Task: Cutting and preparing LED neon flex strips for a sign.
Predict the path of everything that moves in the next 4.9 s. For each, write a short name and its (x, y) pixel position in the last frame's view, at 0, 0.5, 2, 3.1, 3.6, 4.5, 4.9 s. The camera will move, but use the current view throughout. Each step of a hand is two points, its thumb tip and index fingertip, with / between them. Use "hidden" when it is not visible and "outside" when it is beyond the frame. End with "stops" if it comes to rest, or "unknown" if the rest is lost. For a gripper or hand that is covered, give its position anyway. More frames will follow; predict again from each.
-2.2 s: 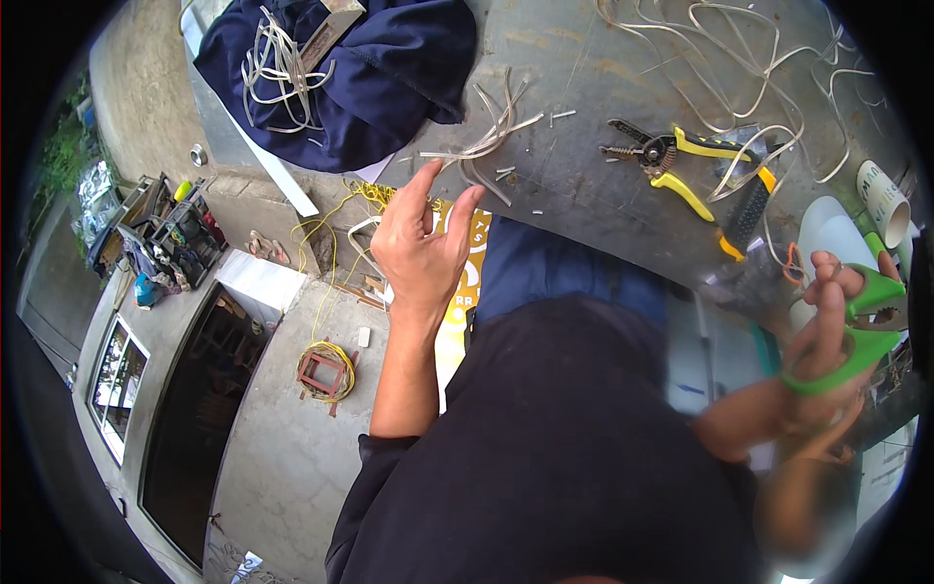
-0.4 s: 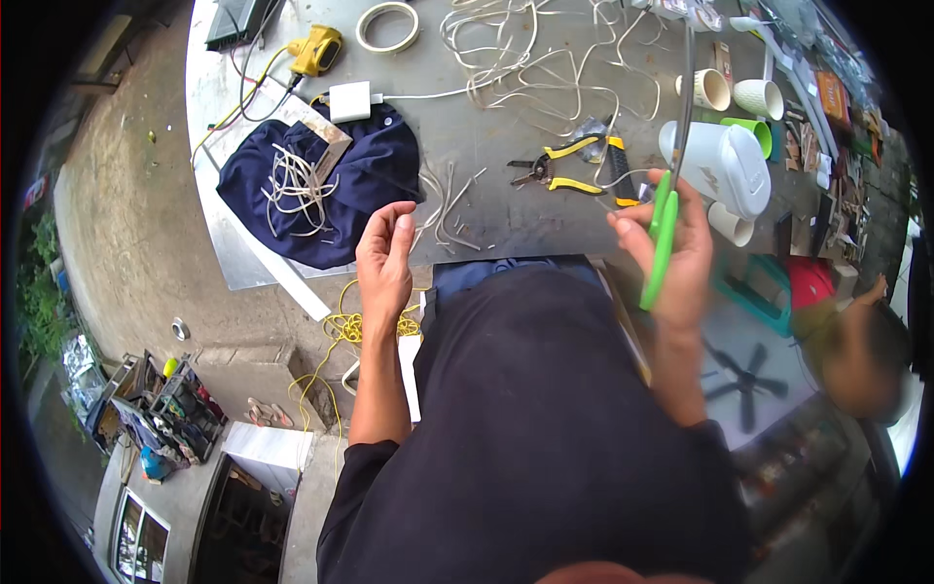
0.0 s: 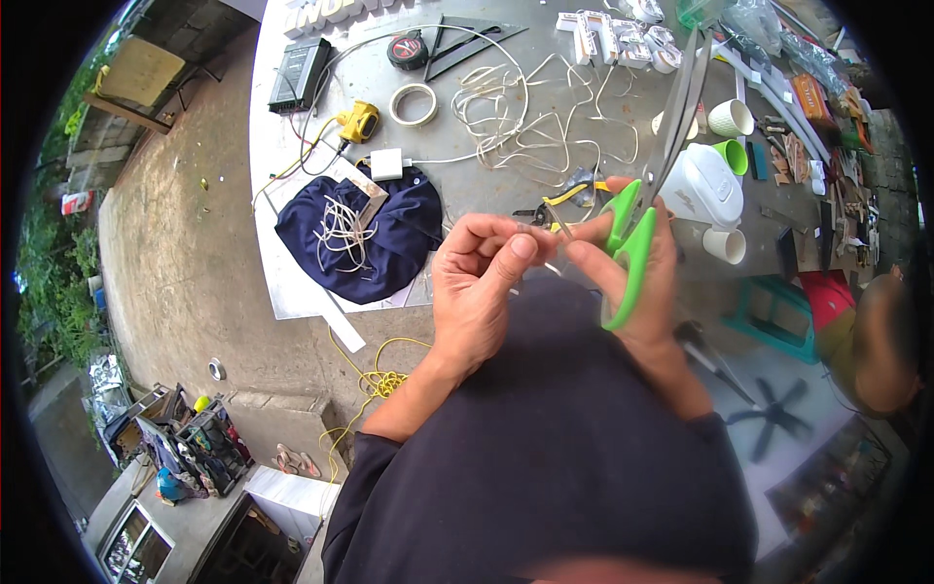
green-handled scissors: (648, 197) (674, 229) (638, 173) (653, 213) stops
short length of white wire: (558, 226) (555, 229) (473, 199) (518, 193) (542, 193) (513, 186) (528, 184)
left hand: (524, 235)/(522, 213) (554, 266)/(552, 253) (407, 197)/(375, 163) (502, 178)/(480, 134) (526, 182)/(534, 144) (479, 155)/(446, 113) (517, 156)/(497, 112)
right hand: (569, 246)/(603, 183) (570, 272)/(609, 204) (623, 210)/(644, 172) (528, 219)/(522, 188) (533, 214)/(540, 170) (544, 211)/(525, 200) (537, 213)/(541, 194)

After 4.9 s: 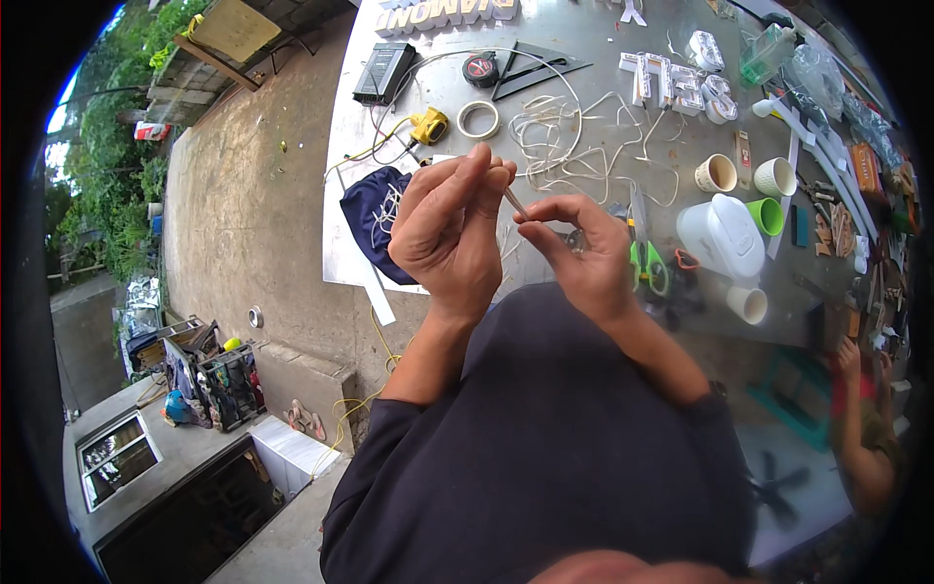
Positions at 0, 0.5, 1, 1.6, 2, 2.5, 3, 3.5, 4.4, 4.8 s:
short length of white wire: (515, 201) (512, 195) (502, 185) (504, 187) (496, 186) (485, 183) (480, 186) (483, 196) (519, 232) (514, 244)
left hand: (503, 179)/(483, 146) (491, 168)/(473, 138) (465, 168)/(442, 139) (463, 158)/(440, 132) (441, 154)/(420, 131) (426, 157)/(400, 135) (420, 157)/(396, 138) (413, 173)/(399, 157) (514, 236)/(518, 211) (513, 250)/(518, 236)
right hand: (528, 226)/(535, 212) (521, 219)/(534, 208) (529, 216)/(529, 205) (547, 220)/(544, 210) (545, 221)/(541, 214) (541, 220)/(541, 209) (537, 219)/(538, 212) (550, 225)/(544, 213) (532, 230)/(533, 201) (533, 236)/(531, 200)

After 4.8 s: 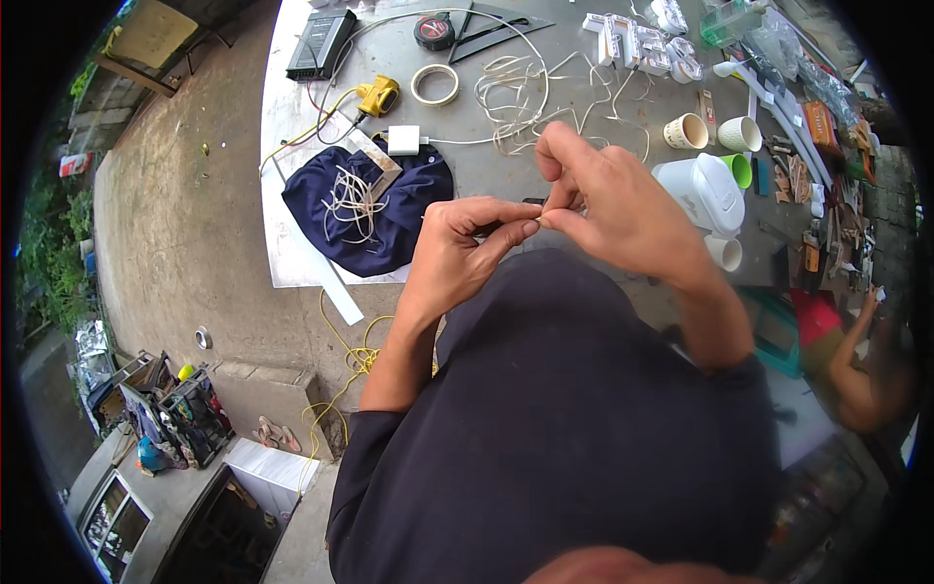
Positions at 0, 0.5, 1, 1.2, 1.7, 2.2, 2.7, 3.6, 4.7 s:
green-handled scissors: hidden hidden hidden hidden hidden hidden hidden (617, 204) (660, 236)
short length of white wire: (537, 219) (513, 214) (525, 230) (530, 230) (537, 222) (532, 219) (532, 245) (534, 237) (524, 238)
left hand: (532, 226)/(535, 209) (513, 218)/(511, 210) (530, 236)/(529, 222) (532, 243)/(528, 236) (531, 231)/(529, 223) (531, 229)/(529, 216) (547, 233)/(547, 226) (547, 214)/(538, 160) (540, 220)/(544, 185)
right hand: (561, 209)/(563, 168) (541, 195)/(539, 162) (546, 221)/(544, 183) (550, 223)/(547, 188) (555, 208)/(551, 182) (547, 204)/(544, 181) (553, 211)/(556, 192) (614, 234)/(632, 225) (661, 259)/(664, 239)

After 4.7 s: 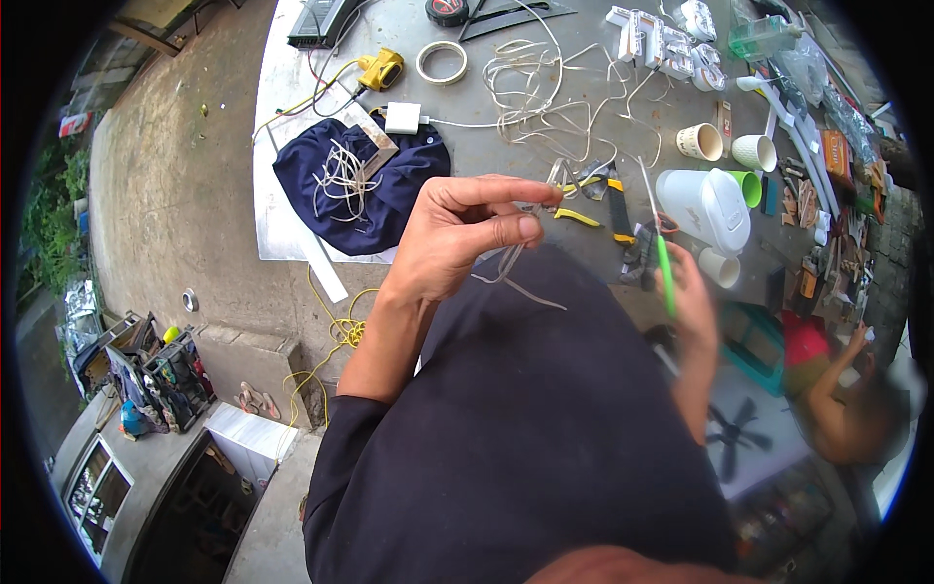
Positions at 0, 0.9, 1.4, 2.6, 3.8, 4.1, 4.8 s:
green-handled scissors: (660, 245) (657, 323) (643, 311) (639, 301) (624, 193) stops
short length of white wire: (518, 248) (546, 282) (571, 309) (566, 305) (516, 221) (550, 200) hidden
left hand: (537, 230)/(547, 192) (566, 269)/(580, 227) (595, 310)/(615, 255) (593, 300)/(608, 253) (535, 175)/(535, 172) (559, 171)/(557, 166) (419, 220)/(422, 224)
right hand: (658, 271)/(664, 250) (701, 405)/(664, 306) (704, 398)/(642, 294) (670, 375)/(638, 290) (618, 225)/(630, 212) (550, 209)/(552, 202) (568, 240)/(577, 241)

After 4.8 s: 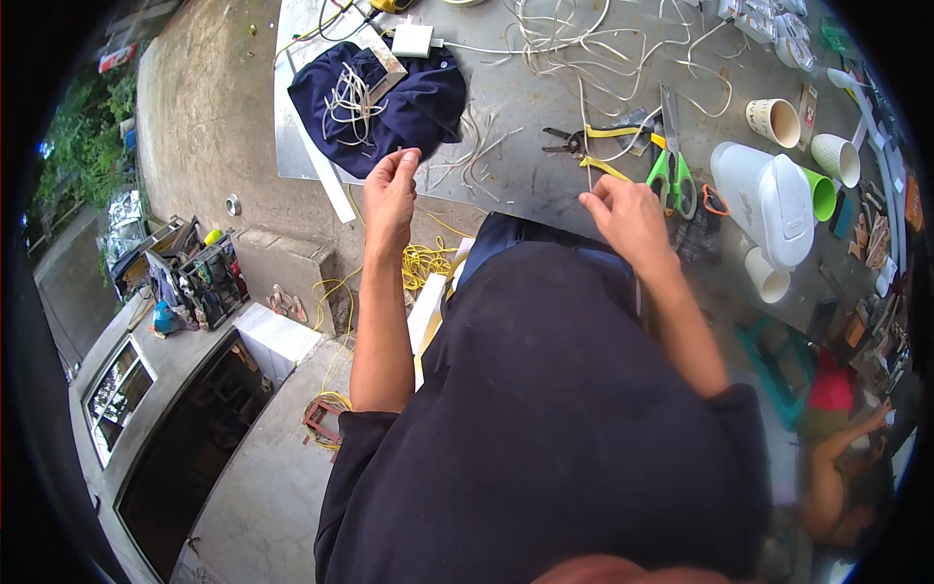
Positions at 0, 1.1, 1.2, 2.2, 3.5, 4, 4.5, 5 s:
yellow-handled wire stripper: (587, 145) (587, 145) (587, 145) (609, 141) (643, 178) (643, 178) (644, 176) (637, 166)
small bunch of white wire pieces: (473, 152) (498, 148) (497, 146) (347, 170) hidden hidden hidden hidden
large bunch of white wire pieces: (352, 104) (352, 104) (352, 104) (352, 104) (346, 89) (347, 87) (332, 97) (321, 106)
left hand: (414, 150)/(421, 154) (493, 163)/(488, 158) (493, 163)/(489, 160) (369, 165)/(356, 162) (366, 86)/(346, 93) (357, 90)/(350, 88) (337, 97)/(329, 100) (323, 103)/(318, 105)
right hand: (585, 194)/(598, 198) (567, 179)/(579, 176) (574, 179)/(587, 175) (628, 151)/(648, 156) (662, 198)/(678, 205) (660, 197)/(676, 205) (660, 194)/(677, 201) (655, 186)/(671, 193)

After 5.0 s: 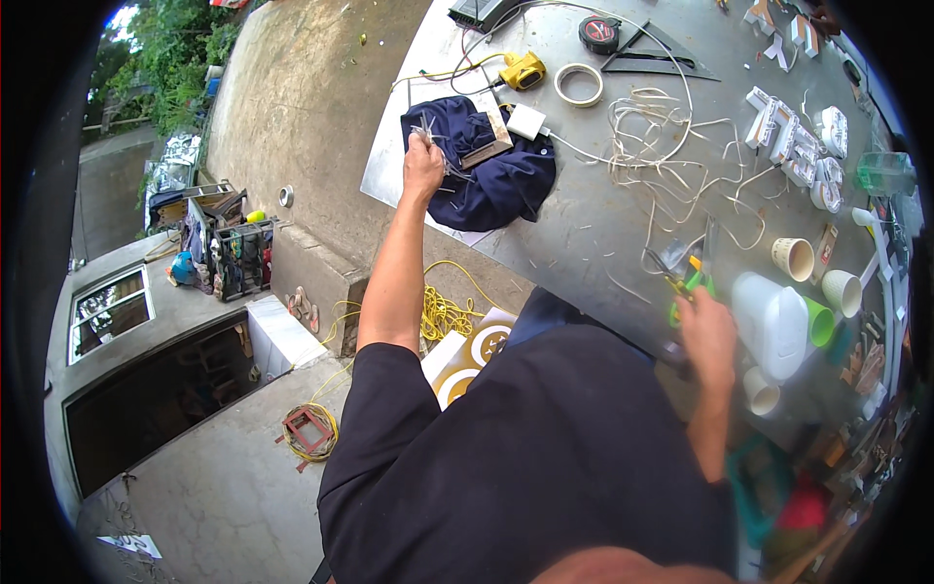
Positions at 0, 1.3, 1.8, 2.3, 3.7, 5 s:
yellow-handled wire stripper: (674, 280) (671, 271) (584, 258) (392, 249) (271, 178) (341, 288)
large bunch of white wire pieces: (429, 146) (361, 232) (354, 264) (303, 312) (240, 220) (288, 251)
left hand: (432, 144)/(427, 144) (355, 226)/(351, 232) (347, 263)/(341, 269) (299, 309)/(300, 315) (236, 217)/(234, 217) (287, 249)/(288, 250)
right hand: (684, 299)/(695, 307) (680, 285)/(691, 290) (597, 276)/(617, 283) (389, 254)/(401, 265) (262, 196)/(274, 193) (330, 284)/(339, 293)

